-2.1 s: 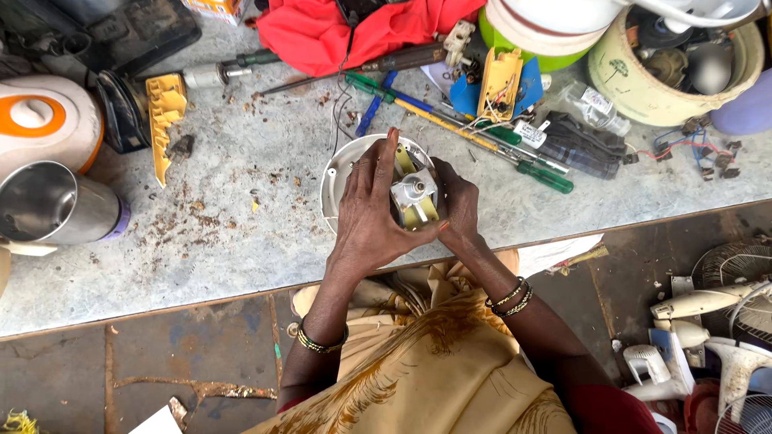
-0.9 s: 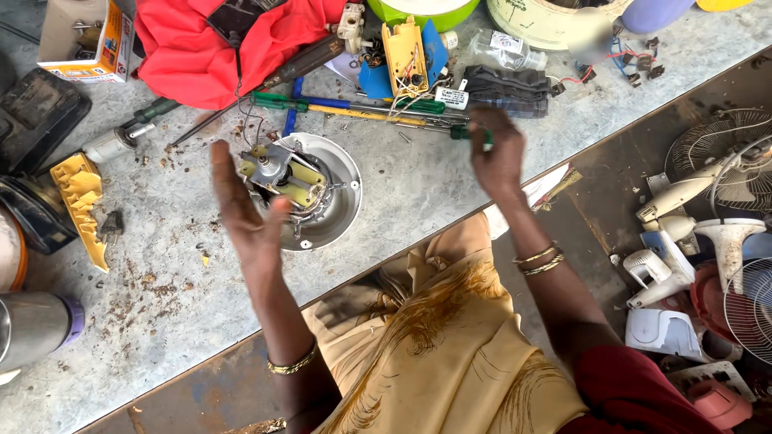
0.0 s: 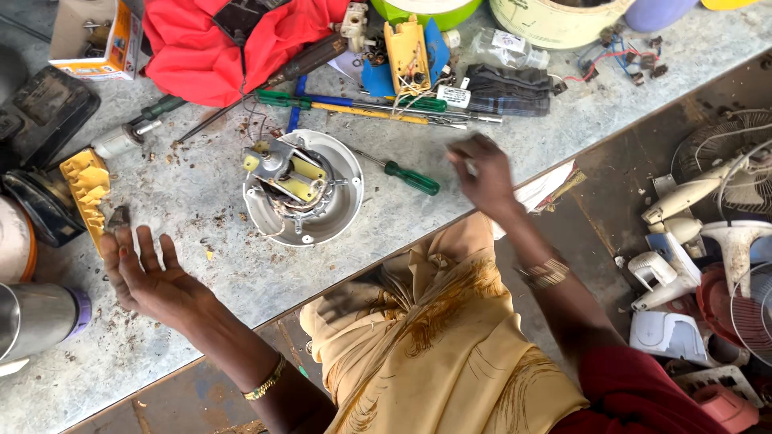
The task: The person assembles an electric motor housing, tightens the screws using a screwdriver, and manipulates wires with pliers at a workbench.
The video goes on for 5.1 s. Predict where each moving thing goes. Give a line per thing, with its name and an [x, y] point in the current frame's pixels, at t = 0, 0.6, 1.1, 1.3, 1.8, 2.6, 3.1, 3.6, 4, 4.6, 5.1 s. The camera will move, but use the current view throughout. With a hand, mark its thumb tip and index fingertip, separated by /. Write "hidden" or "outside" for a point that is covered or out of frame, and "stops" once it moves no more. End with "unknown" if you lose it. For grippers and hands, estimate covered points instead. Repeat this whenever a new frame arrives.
electric motor in round white housing: [302, 188] [302, 188] [302, 188] [302, 188] [311, 176] [317, 167] [321, 167] [324, 196] [318, 208] [311, 209] [312, 213]
short green-handled screwdriver: [398, 172] [398, 172] [398, 172] [389, 165] [418, 112] [338, 53] [319, 55] [379, 26] [406, 146] [380, 155] [380, 155]
green screwdriver with yellow collar: [410, 104] [410, 104] [410, 104] [410, 104] [410, 104] [410, 104] [410, 104] [410, 104] [410, 104] [403, 107] [469, 74]
left hand: [121, 251]/[106, 238] [165, 225]/[153, 211] [173, 213]/[144, 197] [286, 180]/[188, 143] [323, 167]/[221, 125] [326, 159]/[226, 127] [329, 167]/[232, 120] [316, 221]/[263, 130] [292, 227]/[274, 157] [313, 200]/[282, 157] [328, 212]/[294, 165]
right hand: [447, 156]/[445, 150] [485, 211]/[483, 211] [459, 235]/[455, 229] [395, 187]/[384, 162] [416, 131]/[410, 108] [337, 75]/[319, 36] [321, 73]/[307, 37] [384, 40]/[379, 23] [410, 148]/[401, 137] [417, 116]/[425, 104] [500, 61]/[479, 60]

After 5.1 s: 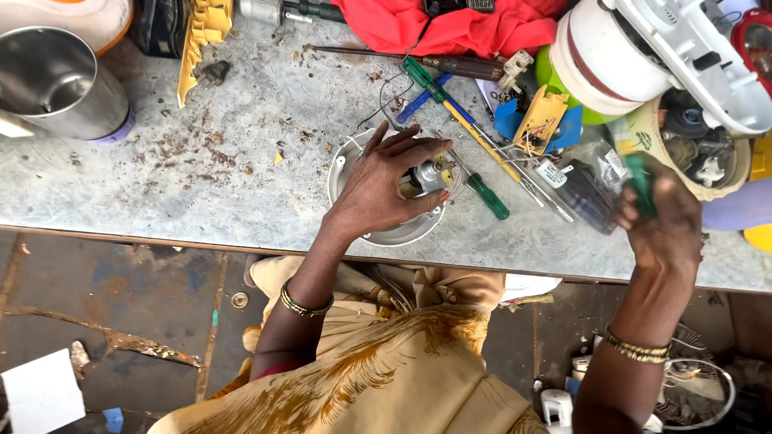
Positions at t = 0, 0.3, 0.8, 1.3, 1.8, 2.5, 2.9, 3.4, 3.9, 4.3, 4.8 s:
electric motor in round white housing: [393, 186] [398, 182] [392, 190] [394, 187] [392, 189] [398, 183] [399, 181] [402, 178] [405, 175] stops
green screwdriver with yellow collar: [637, 175] [537, 188] [531, 206] [520, 209] [509, 212] [519, 201] [512, 202] [522, 204] [525, 199] [518, 187] [533, 193]
left hand: [446, 202]/[450, 144] [442, 209]/[452, 156] [439, 223]/[456, 173] [443, 227]/[461, 182] [445, 230]/[466, 181] [459, 226]/[474, 191] [458, 225]/[472, 190] [465, 222]/[477, 188] [467, 220]/[481, 185] [467, 218]/[481, 184] [467, 215]/[478, 179]
right hand: [652, 180]/[628, 166] [550, 212]/[542, 195] [558, 231]/[549, 201] [552, 240]/[543, 210] [550, 240]/[535, 213] [554, 236]/[568, 226] [559, 246]/[567, 228] [553, 256]/[567, 235] [556, 262]/[554, 226] [572, 245]/[550, 209] [554, 240]/[577, 225]

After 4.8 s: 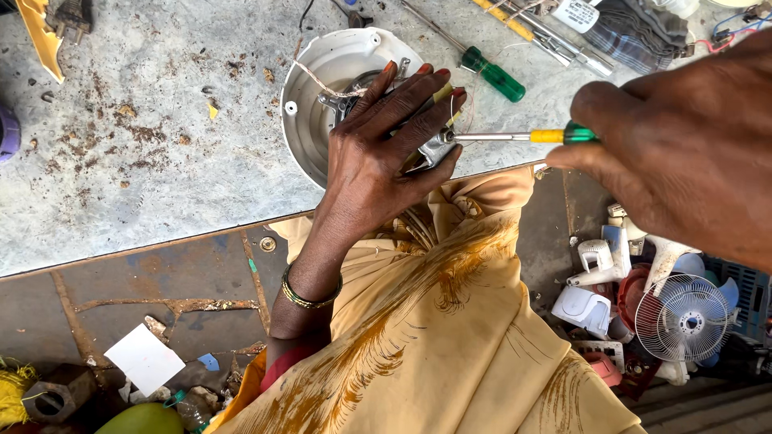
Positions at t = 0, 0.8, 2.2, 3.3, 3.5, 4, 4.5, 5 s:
green screwdriver with yellow collar: [552, 135] [534, 139] [577, 146] [529, 161] [512, 194] [609, 206] [622, 192] [598, 205]
left hand: [454, 149]/[460, 97] [453, 150]/[457, 92] [451, 148]/[452, 92] [469, 196]/[448, 126] [524, 186]/[539, 154] [534, 168]/[549, 176] [573, 214]/[558, 244] [563, 220]/[549, 248]
right hand: [578, 161]/[607, 130] [582, 181]/[555, 108] [599, 173]/[584, 129] [546, 181]/[512, 167] [527, 205]/[493, 189] [594, 212]/[585, 191] [626, 206]/[660, 155] [606, 214]/[633, 176]

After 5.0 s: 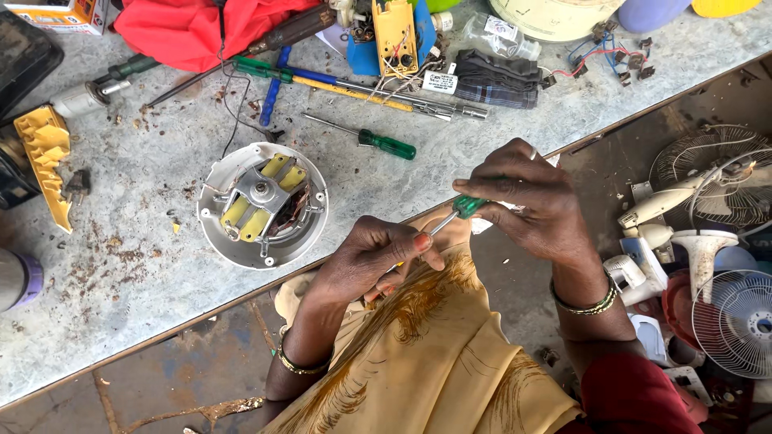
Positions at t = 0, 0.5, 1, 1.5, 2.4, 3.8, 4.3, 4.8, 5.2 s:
green screwdriver with yellow collar: [452, 213] [435, 222] [431, 205] [409, 217] [409, 226] [431, 227] [419, 209] [429, 241] [394, 204]
left hand: [422, 234]/[437, 260] [426, 235]/[442, 188] [385, 195]/[388, 159] [387, 178]/[405, 174] [390, 181]/[413, 199] [419, 234]/[441, 258] [419, 227]/[409, 215] [418, 240]/[425, 268] [386, 217]/[410, 228]
right hand: [467, 219]/[460, 183] [445, 228]/[431, 206] [439, 217]/[436, 204] [421, 229]/[410, 233] [432, 235]/[415, 253] [471, 170]/[457, 179] [486, 130]/[464, 155] [498, 156]/[472, 198] [444, 190]/[441, 175]

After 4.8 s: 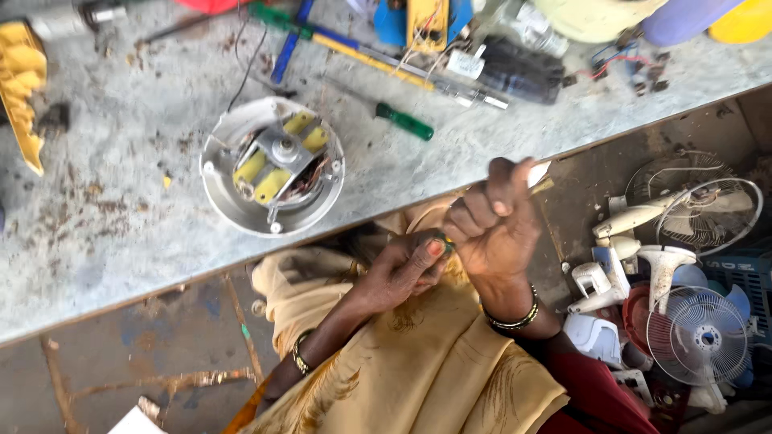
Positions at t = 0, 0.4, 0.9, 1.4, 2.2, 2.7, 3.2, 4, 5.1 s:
electric motor in round white housing: [273, 166] [273, 166] [273, 166] [273, 166] [273, 166] [273, 166] [273, 166] [253, 173] [249, 176]
green screwdriver with yellow collar: [446, 244] [413, 199] [424, 182] [417, 184] [411, 223] [410, 216] [433, 221] [381, 137] [387, 140]
left hand: [433, 240]/[433, 270] [405, 212]/[423, 225] [422, 209]/[430, 178] [417, 200]/[410, 148] [398, 194]/[417, 170] [389, 184]/[400, 158] [417, 200]/[425, 180] [318, 161]/[295, 124] [328, 165]/[300, 124]
right hand: [535, 165]/[501, 205] [474, 193]/[478, 178] [460, 219]/[460, 194] [432, 221]/[420, 198] [430, 236]/[411, 242] [415, 236]/[420, 218] [448, 223]/[428, 220] [396, 153]/[379, 118] [409, 152]/[389, 120]

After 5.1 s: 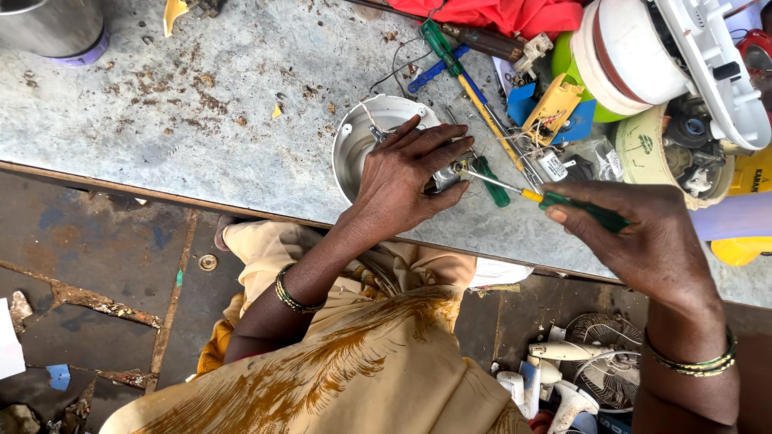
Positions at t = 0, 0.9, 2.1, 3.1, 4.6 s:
electric motor in round white housing: [392, 154] [390, 154] [398, 157] [409, 161] [406, 162]
green screwdriver with yellow collar: [543, 199] [550, 192] [548, 173] [553, 207] [523, 212]
left hand: [466, 187]/[471, 144] [468, 190]/[473, 141] [470, 191]/[472, 142] [468, 207]/[481, 165] [472, 200]/[483, 154]
right hand: [556, 219]/[556, 187] [568, 207]/[561, 182] [564, 192]/[562, 164] [579, 227]/[559, 202] [589, 257]/[540, 215]

